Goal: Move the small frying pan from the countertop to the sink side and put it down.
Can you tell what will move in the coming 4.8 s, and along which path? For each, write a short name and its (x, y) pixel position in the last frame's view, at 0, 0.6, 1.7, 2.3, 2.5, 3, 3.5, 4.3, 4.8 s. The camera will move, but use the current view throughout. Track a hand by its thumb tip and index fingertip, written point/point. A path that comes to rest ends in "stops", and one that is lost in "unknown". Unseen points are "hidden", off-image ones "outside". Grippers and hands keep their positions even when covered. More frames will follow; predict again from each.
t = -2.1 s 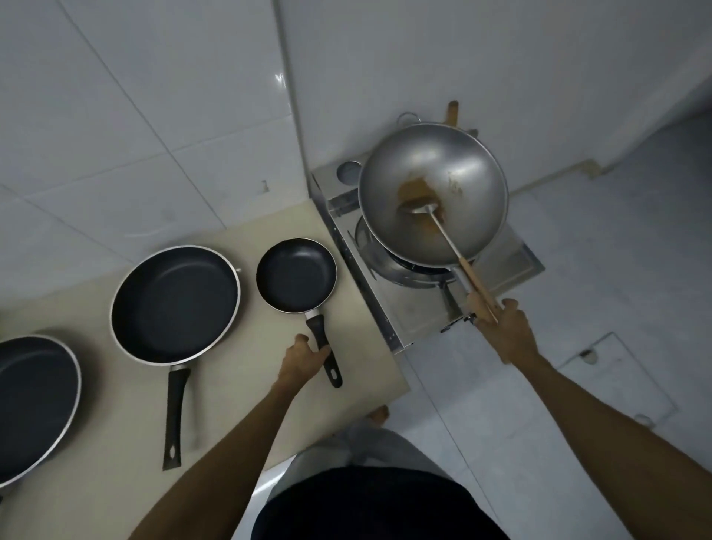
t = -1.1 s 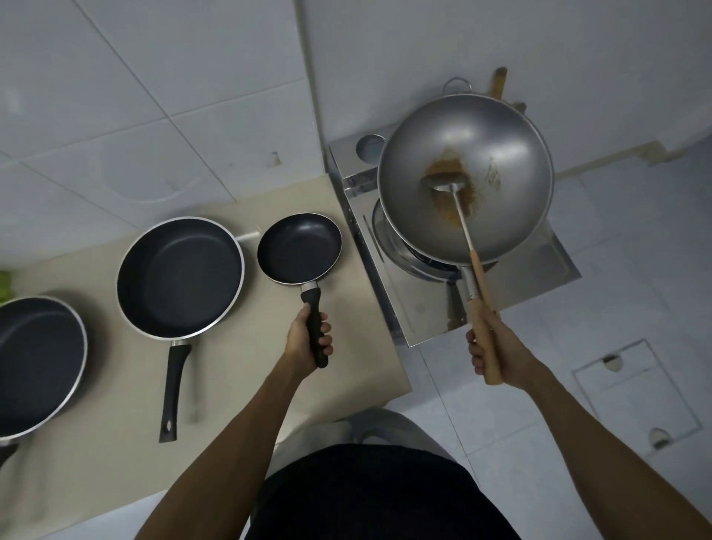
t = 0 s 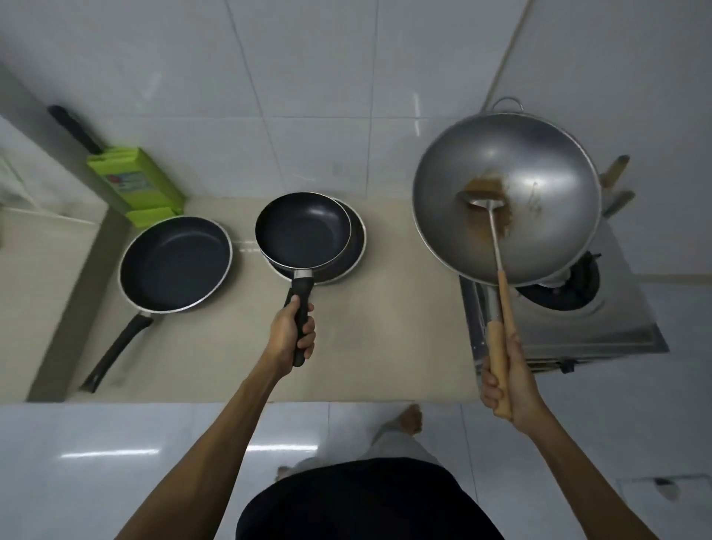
small black frying pan: (303, 233) outside outside outside outside outside outside outside outside
steel wok with spatula: (506, 199) (178, 218) outside outside outside outside outside outside outside
left hand: (296, 297)/(311, 312) outside outside outside outside outside outside outside outside
right hand: (516, 333)/(487, 369) (223, 356)/(220, 406) outside outside outside outside outside outside outside

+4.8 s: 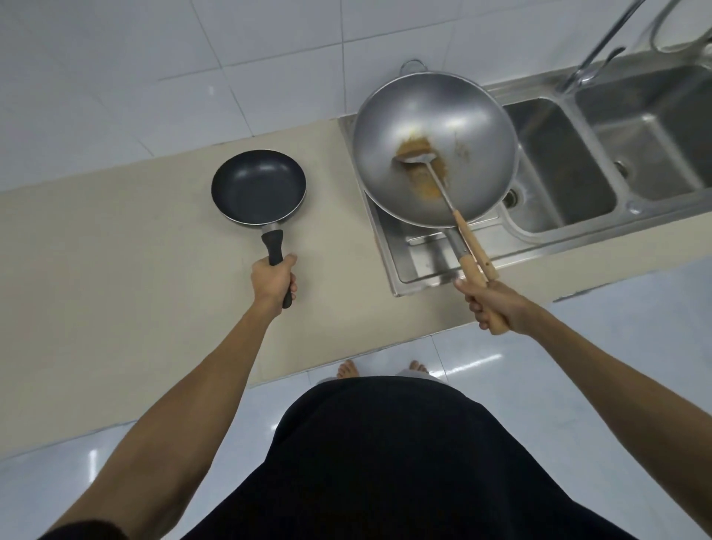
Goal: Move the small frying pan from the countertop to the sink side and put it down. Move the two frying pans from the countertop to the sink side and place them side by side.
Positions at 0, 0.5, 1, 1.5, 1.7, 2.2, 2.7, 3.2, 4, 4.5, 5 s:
small black frying pan: (259, 189) (265, 179) (264, 181) (277, 188) stops
left hand: (293, 258)/(288, 269) (296, 250)/(291, 256) (295, 256)/(293, 262) (423, 182)/(398, 162) (526, 195)/(500, 171) outside outside outside outside outside outside
right hand: (455, 282)/(468, 301) (455, 292)/(468, 305) (466, 294)/(478, 299) (566, 237)/(574, 245) (642, 231)/(647, 238) outside outside outside outside outside outside

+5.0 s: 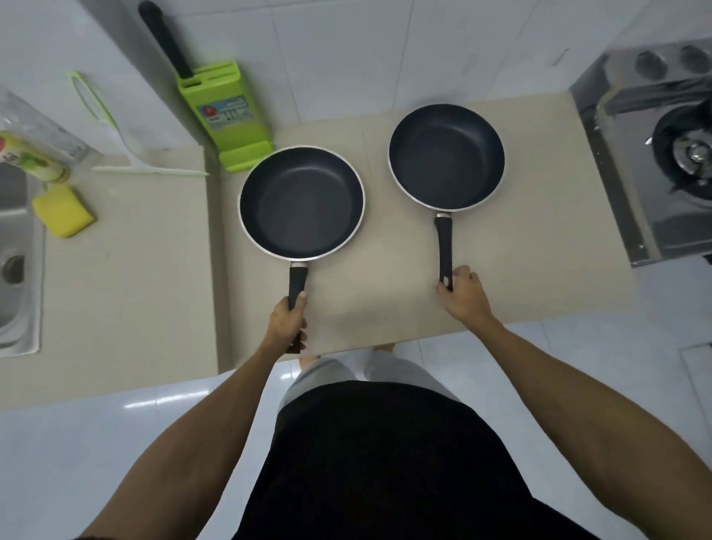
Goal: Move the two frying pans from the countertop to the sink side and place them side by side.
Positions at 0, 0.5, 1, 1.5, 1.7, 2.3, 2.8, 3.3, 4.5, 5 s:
large black frying pan: (301, 204) (312, 188) (314, 185) (269, 161) (207, 197) outside outside outside outside outside
large black frying pan: (446, 157) (448, 155) (448, 151) (447, 122) (403, 141) (131, 260) outside outside outside outside
left hand: (305, 294)/(303, 310) (319, 260)/(338, 272) (321, 256)/(335, 271) (285, 280)/(302, 301) (217, 332)/(239, 358) outside outside outside outside outside
right hand: (438, 284)/(455, 280) (444, 238)/(435, 252) (448, 229)/(444, 243) (446, 241)/(440, 261) (403, 273)/(397, 295) (175, 393)/(183, 425) outside outside outside outside

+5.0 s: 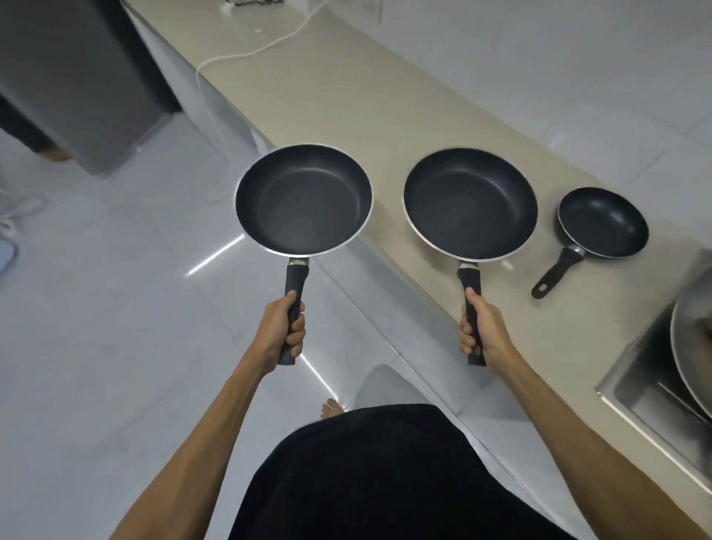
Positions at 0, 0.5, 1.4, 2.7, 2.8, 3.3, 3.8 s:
large black frying pan: (304, 200) (358, 111) (408, 81) (410, 82) (411, 82) (410, 89) (409, 88)
large black frying pan: (469, 205) (487, 166) (496, 141) (491, 140) stops
left hand: (294, 296)/(298, 315) (323, 183)/(321, 197) (360, 125)/(355, 134) (366, 127)/(360, 136) (367, 131)/(362, 139) (357, 146)/(358, 149) (356, 149)/(362, 140)
right hand: (466, 292)/(467, 318) (460, 226)/(454, 246) (459, 192)/(442, 206) (440, 192)/(431, 206) (435, 196)/(429, 209) (430, 204)/(430, 214) (420, 204)/(431, 220)

